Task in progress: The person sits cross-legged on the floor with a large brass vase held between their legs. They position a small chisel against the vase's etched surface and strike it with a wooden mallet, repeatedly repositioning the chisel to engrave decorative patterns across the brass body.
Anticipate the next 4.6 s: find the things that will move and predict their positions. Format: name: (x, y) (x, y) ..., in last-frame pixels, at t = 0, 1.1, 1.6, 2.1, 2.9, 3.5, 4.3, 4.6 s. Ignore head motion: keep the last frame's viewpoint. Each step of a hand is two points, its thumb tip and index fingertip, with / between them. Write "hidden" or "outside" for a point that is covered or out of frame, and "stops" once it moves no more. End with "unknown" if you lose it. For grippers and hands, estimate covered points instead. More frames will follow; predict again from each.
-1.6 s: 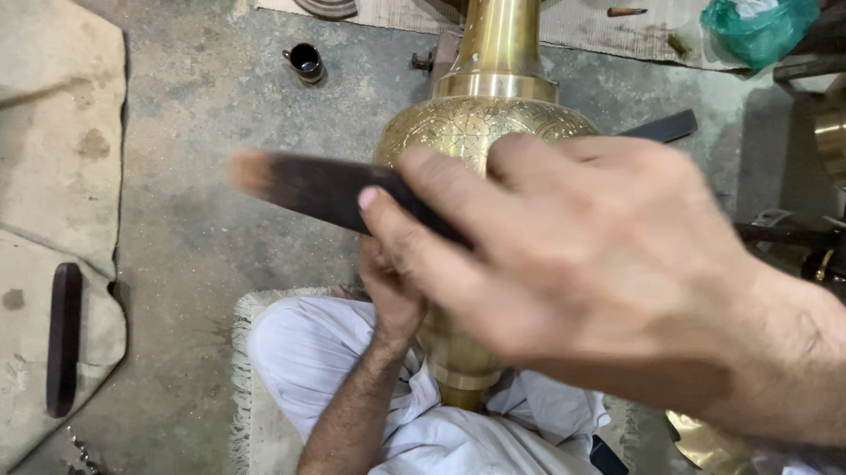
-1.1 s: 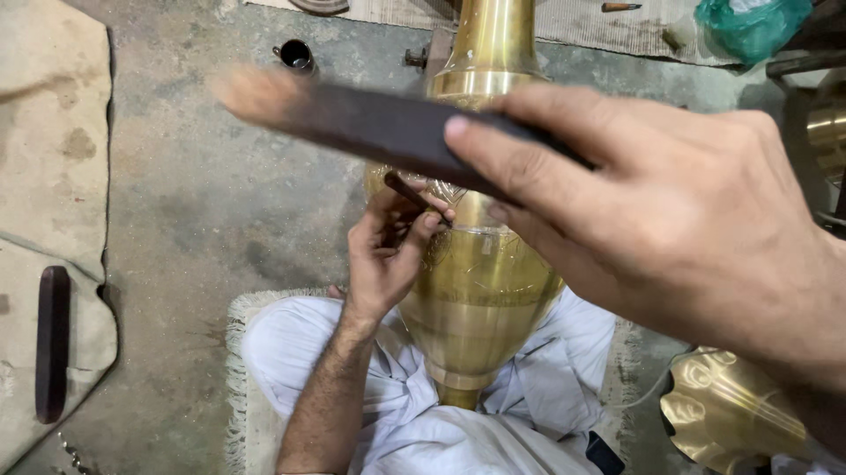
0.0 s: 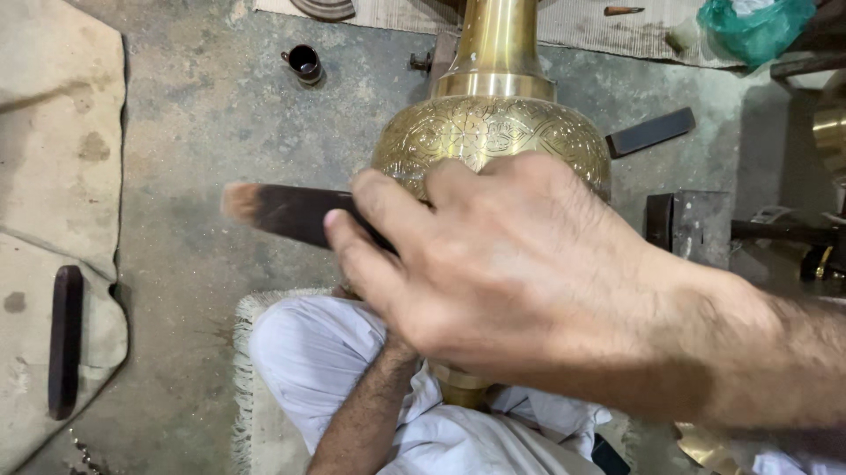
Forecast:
dark wooden mallet stick with worn pale end: (324, 218) (353, 215) (384, 135) (573, 151) (500, 181) (683, 170) (585, 264) (667, 274)
small dark metal chisel: hidden hidden (408, 219) (466, 201) (436, 213) (429, 193) (556, 239) (560, 245)
left hand: (456, 260)/(430, 243) (431, 241)/(407, 220) (427, 222)/(417, 193) (454, 225)/(470, 189) (443, 223)/(447, 204) (438, 216)/(436, 175) (515, 248)/(577, 232) (512, 241)/(582, 238)
right hand: (407, 264)/(369, 207) (429, 262)/(392, 208) (531, 267)/(555, 171) (630, 269)/(692, 211) (585, 269)/(587, 196) (647, 304)/(693, 232) (575, 341)/(613, 293) (600, 355)/(670, 320)

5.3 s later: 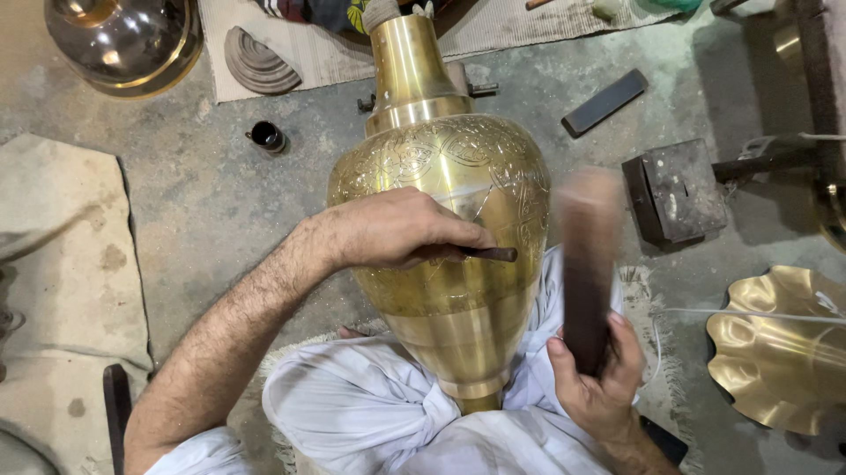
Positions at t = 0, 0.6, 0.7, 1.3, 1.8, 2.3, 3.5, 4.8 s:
dark wooden mallet stick with worn pale end: (588, 270) (537, 265) (594, 274) (548, 262) (578, 274) (606, 284) (572, 274) (547, 282)
small dark metal chisel: (484, 252) (480, 256) (482, 253) (479, 255) (471, 258) (468, 258) (454, 262) (439, 259)
left hand: (453, 257)/(496, 243) (452, 262)/(494, 246) (451, 262)/(492, 245) (442, 258)/(494, 250) (434, 262)/(487, 251) (429, 258)/(482, 249) (409, 266)/(466, 253) (403, 272)/(450, 249)
right hand: (550, 344)/(605, 315) (538, 344)/(588, 317) (543, 342)/(601, 314) (539, 341)/(587, 313) (543, 344)/(598, 320) (542, 346)/(592, 315) (534, 347)/(583, 322) (523, 339)/(566, 312)

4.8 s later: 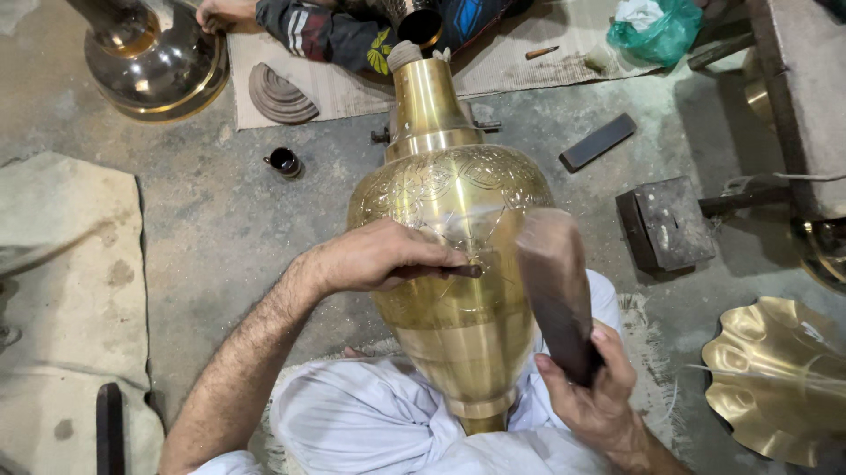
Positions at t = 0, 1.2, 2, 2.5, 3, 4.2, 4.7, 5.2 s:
dark wooden mallet stick with worn pale end: (559, 293) (390, 186) (382, 210) (457, 131) (388, 195) (352, 178) (378, 167) (376, 208)
small dark metal chisel: (459, 270) (411, 241) (402, 243) (402, 248) (410, 246) (414, 246) (412, 241) (410, 249)
left hand: (424, 282)/(470, 260) (403, 267)/(413, 237) (407, 268)/(404, 245) (408, 266)/(405, 238) (413, 271)/(414, 246) (415, 273)/(407, 241) (413, 269)/(410, 239) (415, 274)/(409, 247)
right hand: (537, 349)/(579, 319) (505, 244)/(459, 175) (483, 220)/(426, 162) (486, 205)/(498, 146) (479, 227)/(454, 177) (439, 220)/(426, 175) (464, 208)/(458, 169) (464, 213)/(449, 174)

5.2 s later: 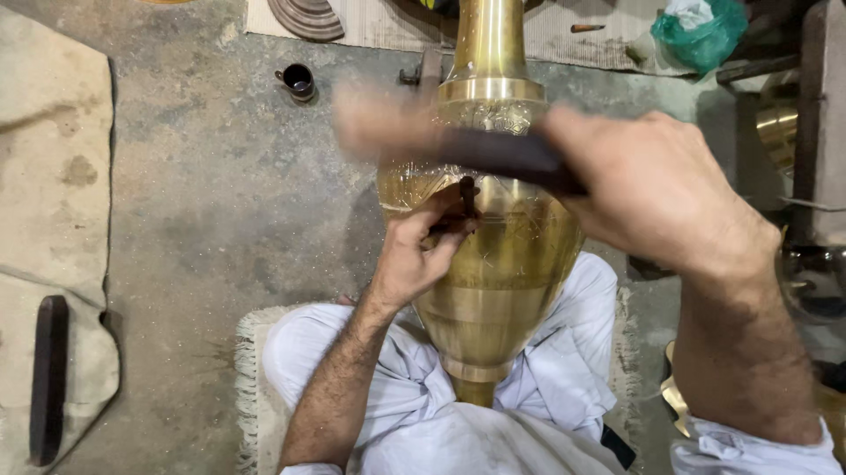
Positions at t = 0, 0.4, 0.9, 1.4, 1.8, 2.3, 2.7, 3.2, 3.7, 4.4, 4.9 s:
dark wooden mallet stick with worn pale end: (463, 145) (455, 94) (444, 98) (451, 103) (427, 155) (411, 168) (586, 139) (590, 241) (650, 203) (777, 213) (710, 209)
small dark metal chisel: (468, 201) (464, 202) (461, 208) (462, 212) (460, 216) (452, 224) (480, 207) (563, 210) (568, 215) (558, 219) (559, 218)
left hand: (467, 228)/(468, 198) (468, 229)/(463, 193) (462, 232)/(458, 198) (463, 235)/(461, 207) (467, 238)/(460, 213) (464, 243)/(457, 224) (485, 230)/(485, 193) (546, 232)/(578, 200) (547, 235)/(575, 211) (537, 237)/(572, 210) (535, 237)/(568, 210)
right hand: (564, 169)/(562, 122) (563, 170)/(555, 127) (555, 170)/(540, 132) (560, 174)/(546, 127) (556, 174)/(536, 148) (537, 189)/(521, 164) (572, 230)/(602, 181) (589, 285)/(614, 259) (635, 249)/(673, 214) (645, 235)/(664, 221) (638, 233)/(661, 214)

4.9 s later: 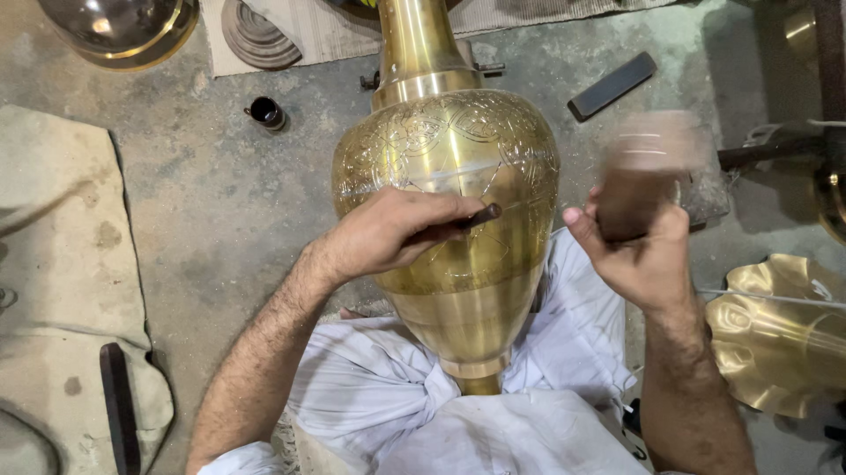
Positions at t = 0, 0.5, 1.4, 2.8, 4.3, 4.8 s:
dark wooden mallet stick with worn pale end: (641, 178) (655, 182) (700, 191) (669, 197) (471, 190) (320, 214)
small dark metal chisel: (477, 218) (473, 222) (465, 229) (454, 245) (386, 240) (390, 243)
left hand: (458, 240)/(484, 208) (455, 243)/(478, 212) (448, 249)/(475, 219) (430, 262)/(457, 235) (402, 254)/(388, 227) (402, 257)/(392, 238)
right hand: (570, 216)/(592, 191) (565, 222)/(585, 196) (576, 224)/(588, 200) (562, 215)/(578, 192) (540, 251)/(523, 170) (441, 188)/(377, 163)

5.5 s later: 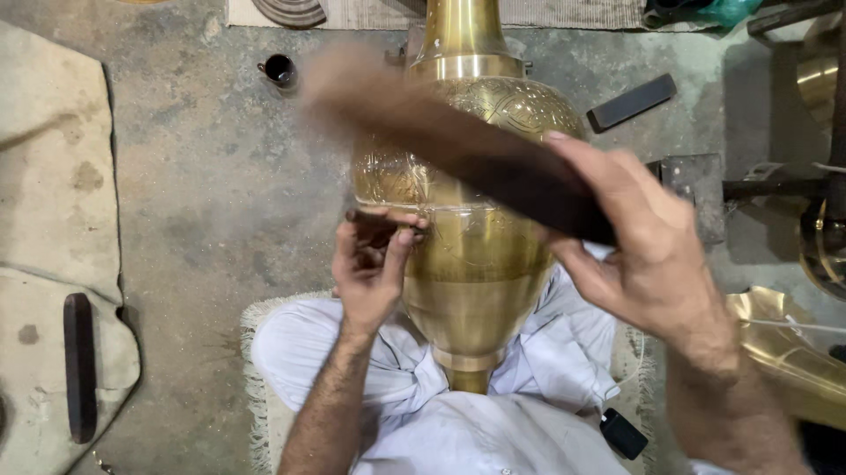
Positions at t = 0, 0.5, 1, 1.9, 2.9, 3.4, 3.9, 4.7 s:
dark wooden mallet stick with worn pale end: (463, 148) (590, 224) (595, 215) (679, 162) (623, 189) (591, 199) (571, 211) (558, 227)
small dark metal chisel: (382, 222) (510, 204) (513, 211) (521, 212) (524, 215) (520, 219) (514, 223) (493, 232)
left hand: (408, 235)/(398, 214) (501, 226)/(523, 184) (500, 224)/(531, 190) (495, 230)/(525, 204) (501, 236)/(530, 213) (493, 238)/(524, 212) (490, 242)/(524, 214) (466, 247)/(514, 221)
right hand: (551, 225)/(559, 145) (601, 305)/(633, 241) (625, 303)/(676, 242) (626, 287)/(697, 234) (615, 287)/(672, 235) (605, 299)/(659, 249) (600, 307)/(646, 253) (590, 314)/(637, 266)

